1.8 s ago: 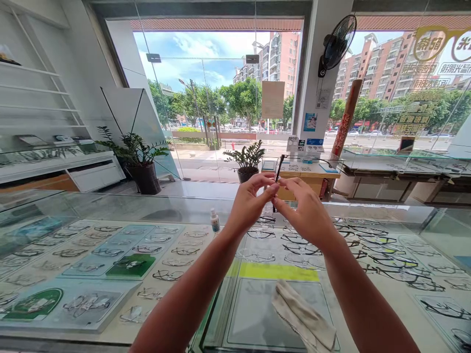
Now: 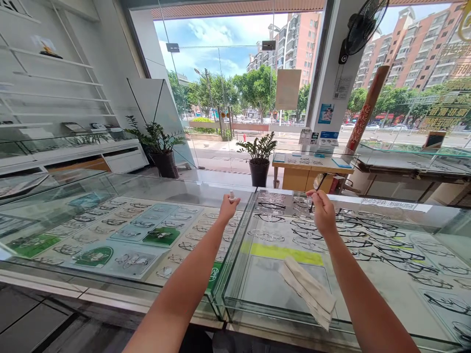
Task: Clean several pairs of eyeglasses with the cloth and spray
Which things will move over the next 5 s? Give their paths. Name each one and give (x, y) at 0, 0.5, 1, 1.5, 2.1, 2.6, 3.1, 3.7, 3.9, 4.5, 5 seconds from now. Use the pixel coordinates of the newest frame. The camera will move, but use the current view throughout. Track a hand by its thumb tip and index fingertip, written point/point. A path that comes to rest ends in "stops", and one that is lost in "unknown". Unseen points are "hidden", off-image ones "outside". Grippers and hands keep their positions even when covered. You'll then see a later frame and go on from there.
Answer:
black half-rim eyeglasses: (316, 192) (307, 175) (296, 173) (288, 178) (292, 176) (302, 170) (306, 168) (308, 167) (308, 167) (317, 163) (325, 196)
small spray bottle: (231, 200) (250, 173) (262, 174) (269, 177) (273, 178) (282, 187) (247, 177) (232, 192) (232, 192) (234, 192) (236, 193)
left hand: (240, 197)/(237, 196) (243, 154)/(254, 177) (256, 149)/(265, 180) (273, 160)/(272, 187) (278, 163)/(273, 188) (290, 174)/(281, 195) (254, 174)/(252, 176) (240, 189)/(235, 188) unknown
right hand: (314, 193)/(307, 196) (303, 176)/(296, 181) (294, 172)/(285, 182) (285, 178)/(279, 189) (290, 175)/(282, 183) (301, 167)/(294, 171) (307, 163)/(296, 170) (308, 162)/(298, 169) (309, 162)/(298, 170) (317, 160)/(306, 168) (322, 196)/(312, 200)

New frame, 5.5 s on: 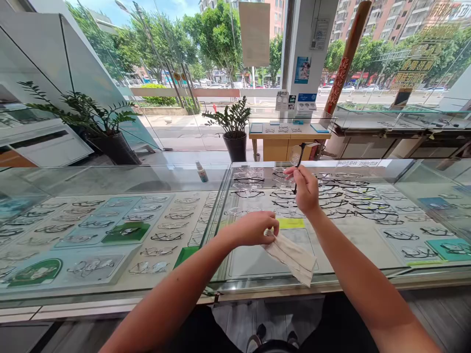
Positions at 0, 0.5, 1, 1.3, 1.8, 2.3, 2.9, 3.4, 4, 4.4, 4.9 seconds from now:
black half-rim eyeglasses: (297, 169) (299, 168) (291, 172) (266, 192) (266, 191) (263, 194) (266, 194) (265, 197) (265, 199) (267, 196) (269, 194)
beige cleaning cloth: (291, 257) (288, 252) (249, 206) (244, 189) (251, 185) (251, 191) (256, 188) (259, 186) (264, 188) (260, 186) (256, 187)
left hand: (271, 238)/(274, 238) (281, 228)/(279, 227) (254, 179)/(249, 189) (242, 169)/(241, 179) (249, 174)/(247, 185) (254, 178)/(247, 179) (261, 184)/(257, 187) (263, 188)/(259, 195) (253, 178)/(263, 192) (264, 192)/(261, 188) (249, 175)/(256, 186)
right hand: (296, 170)/(285, 176) (298, 169)/(287, 176) (289, 174)/(276, 182) (264, 191)/(255, 202) (264, 191)/(255, 201) (261, 192)/(255, 207) (265, 192)/(260, 206) (264, 195)/(260, 209) (262, 198)/(259, 214) (265, 195)/(263, 209) (267, 192)/(262, 206)

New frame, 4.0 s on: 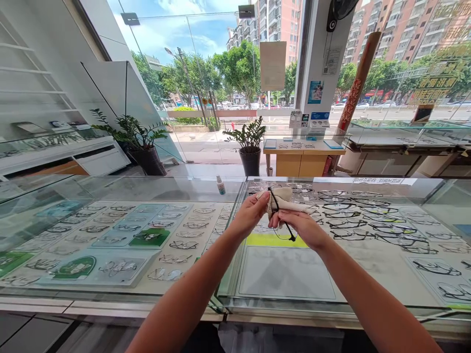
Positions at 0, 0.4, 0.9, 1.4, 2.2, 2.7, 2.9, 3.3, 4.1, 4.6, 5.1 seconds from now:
black half-rim eyeglasses: (280, 214) (283, 211) (285, 209) (294, 196) (290, 198) (289, 196) (288, 197) (292, 196) (292, 197) (290, 197) (311, 189)
beige cleaning cloth: (280, 203) (277, 201) (273, 202) (283, 218) (284, 221) (282, 216) (281, 217) (287, 216) (288, 220) (285, 222) (279, 200)
left hand: (271, 193)/(279, 206) (280, 206)/(277, 203) (266, 190)/(271, 200) (282, 204)/(286, 216) (290, 219)/(293, 210) (290, 211)/(288, 209) (285, 205)/(285, 211) (286, 209)/(287, 218) (283, 205)/(286, 217) (286, 208)/(284, 216) (268, 192)/(278, 195)
right hand: (278, 212)/(275, 228) (281, 210)/(278, 223) (283, 207)/(278, 220) (293, 196)/(283, 200) (289, 198)/(280, 201) (287, 197)/(278, 201) (284, 200)/(274, 201) (291, 197)/(284, 201) (289, 199)/(290, 203) (287, 200)/(287, 205) (307, 188)/(308, 191)

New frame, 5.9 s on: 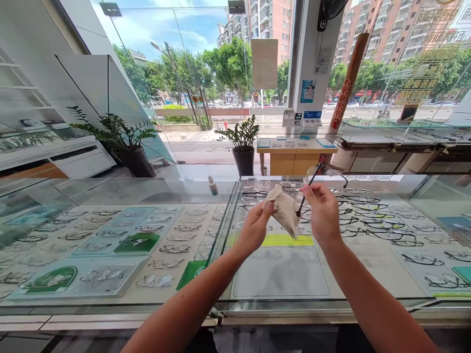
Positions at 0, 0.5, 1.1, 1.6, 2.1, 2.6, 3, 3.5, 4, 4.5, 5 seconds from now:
black half-rim eyeglasses: (307, 187) (283, 203) (312, 185) (308, 187) (296, 191) (297, 159) (281, 155) (276, 144) (282, 142) (278, 136) (273, 133)
beige cleaning cloth: (283, 209) (276, 195) (295, 252) (294, 274) (286, 269) stops
left hand: (272, 203)/(283, 207) (278, 213)/(290, 198) (295, 226)/(297, 233) (296, 265)/(300, 252) (277, 210)/(271, 185) (282, 177)/(274, 131) (271, 175)/(263, 138) (257, 162)/(243, 134) (263, 155)/(247, 129) (263, 149)/(248, 128) (258, 143)/(239, 129)
right hand: (303, 186)/(303, 193) (279, 203)/(280, 211) (310, 182)/(308, 187) (307, 185)/(305, 190) (299, 191)/(300, 199) (299, 161)/(303, 168) (285, 158)/(292, 166) (311, 149)/(312, 125) (303, 157)/(312, 134) (297, 148)/(308, 127) (290, 145)/(304, 128)

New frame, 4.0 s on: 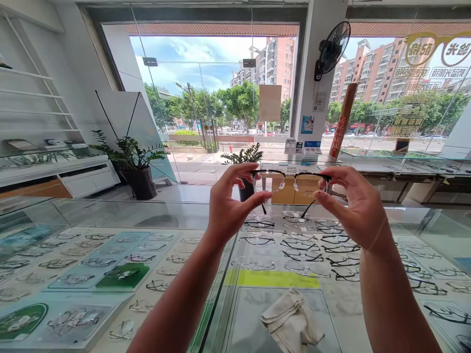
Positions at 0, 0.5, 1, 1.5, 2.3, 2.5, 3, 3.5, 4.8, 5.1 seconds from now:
black half-rim eyeglasses: (291, 182) (286, 175) (281, 172) (283, 174) stops
left hand: (272, 194)/(258, 169) (272, 187)/(258, 167) (267, 181)/(250, 166) (273, 185)/(252, 169) (272, 185)/(253, 168) (272, 185)/(254, 169) (268, 184)/(253, 169) (269, 184)/(254, 170) (271, 185)/(254, 172) (272, 186)/(254, 172)
right hand: (311, 198)/(318, 175) (304, 188)/(313, 167) (298, 184)/(309, 167) stops

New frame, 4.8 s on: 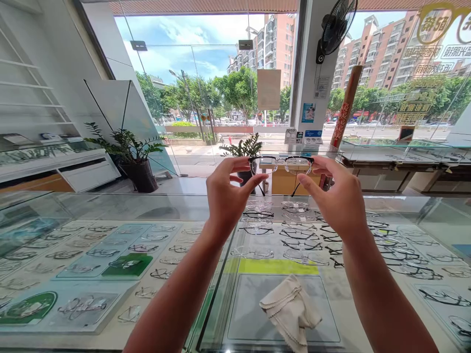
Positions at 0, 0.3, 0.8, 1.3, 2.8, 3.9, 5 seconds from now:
black half-rim eyeglasses: (282, 164) (283, 164) (281, 165) (281, 166) (278, 161) (270, 163) (275, 172)
left hand: (268, 174)/(249, 161) (269, 175)/(250, 160) (270, 176)/(251, 161) (271, 176)/(251, 161) (267, 175)/(248, 155) (263, 177)/(237, 157) (268, 176)/(244, 157)
right hand: (298, 175)/(311, 158) (298, 176)/(310, 159) (297, 176)/(307, 161) (298, 176)/(307, 161) (299, 174)/(306, 151) (295, 173)/(297, 154) (312, 165)/(309, 168)

